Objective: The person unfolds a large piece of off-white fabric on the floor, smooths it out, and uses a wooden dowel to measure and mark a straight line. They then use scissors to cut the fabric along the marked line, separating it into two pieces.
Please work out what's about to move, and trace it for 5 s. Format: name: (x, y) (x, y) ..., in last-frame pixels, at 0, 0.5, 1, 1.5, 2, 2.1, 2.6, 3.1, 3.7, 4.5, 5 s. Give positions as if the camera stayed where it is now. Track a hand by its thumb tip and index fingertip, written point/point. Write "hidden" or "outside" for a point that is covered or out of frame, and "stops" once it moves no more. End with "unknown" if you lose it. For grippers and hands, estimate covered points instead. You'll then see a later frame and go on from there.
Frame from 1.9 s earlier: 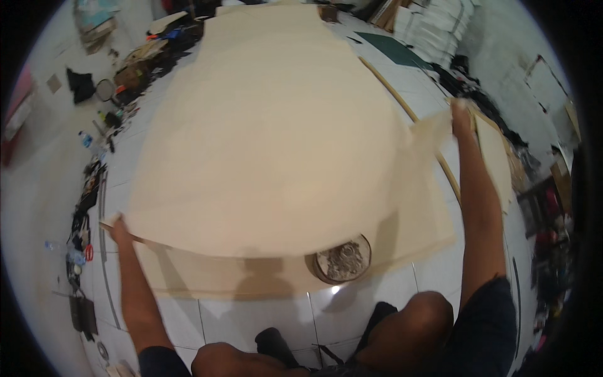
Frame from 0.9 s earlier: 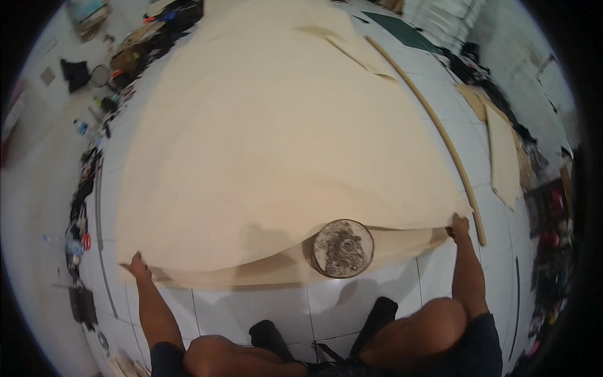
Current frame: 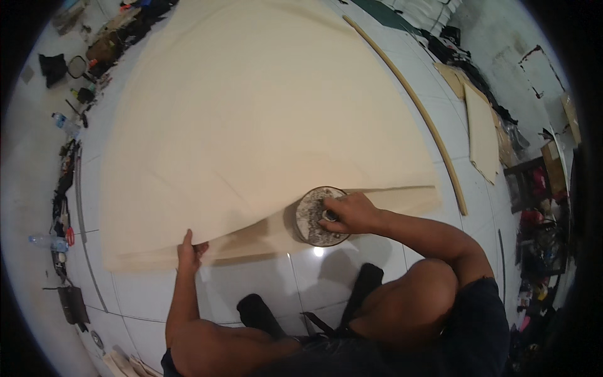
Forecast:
large off-white fabric sheet: (259, 108) (279, 136) (297, 120) (288, 115) (288, 119) (284, 130) (284, 119) (277, 134) (230, 155) (183, 147) (193, 144)
rusty orange tin can: (322, 216) (330, 287) (332, 281) stops
left hand: (189, 229)/(199, 234) (190, 233)/(196, 238) (187, 231)/(194, 234) (147, 232)/(154, 231) (150, 236)/(155, 236) (159, 243)/(163, 246) (160, 251)/(163, 254) (157, 257)/(162, 258) (168, 258)/(170, 266) (75, 227)/(75, 226) (116, 260)/(120, 264)
right hand: (324, 223)/(332, 209) (332, 297)/(336, 282) (412, 189)/(412, 195) (412, 164)/(413, 172) (424, 175)/(421, 185) (419, 189)/(416, 200) (413, 202)/(410, 214) (423, 192)/(436, 194) (350, 212)/(339, 194) (293, 239)/(291, 204) (295, 237)/(291, 202)

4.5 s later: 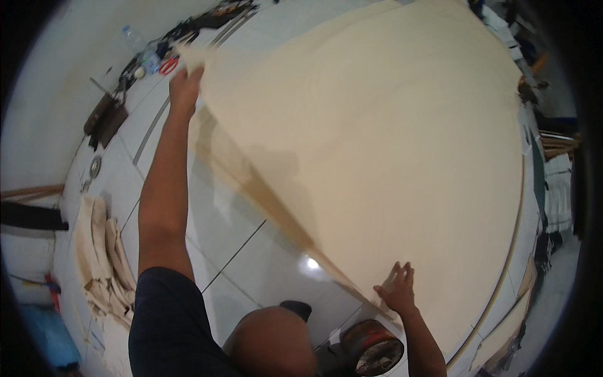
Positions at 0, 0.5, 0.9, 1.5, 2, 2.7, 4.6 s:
large off-white fabric sheet: (396, 141) (385, 137) (380, 148) (447, 77) stops
left hand: (201, 67)/(200, 65) (197, 131)/(196, 137) (198, 132)/(186, 134) (240, 138)/(217, 125) (272, 150)/(260, 125) (300, 192)/(298, 169) outside
right hand: (375, 291)/(399, 265) (379, 292)/(403, 266) (379, 292)/(402, 266) (378, 295)/(401, 268) (378, 297)/(397, 267) (435, 340)/(444, 338) outside

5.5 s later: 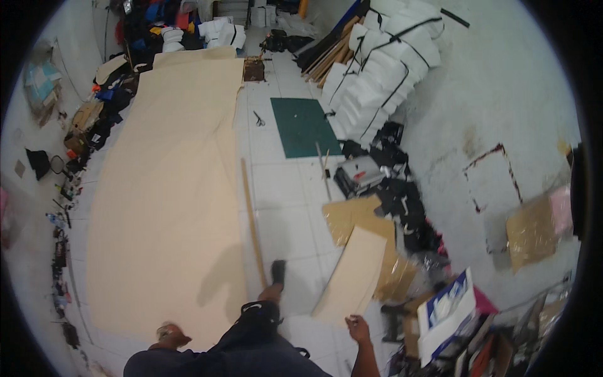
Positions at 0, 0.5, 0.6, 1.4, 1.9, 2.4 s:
large off-white fabric sheet: (170, 179) (170, 179) (170, 179) (170, 179) (170, 179) (191, 163)
left hand: (191, 338)/(186, 332) (290, 148)/(286, 150) (273, 151)/(267, 154) (236, 119)/(235, 127) (253, 154)/(256, 159) (231, 181)/(235, 186)
right hand: (347, 320)/(353, 317) (363, 251)/(364, 256) (363, 223)/(364, 227) (273, 84)/(277, 85) (249, 98)/(254, 96) (224, 109)/(226, 116)

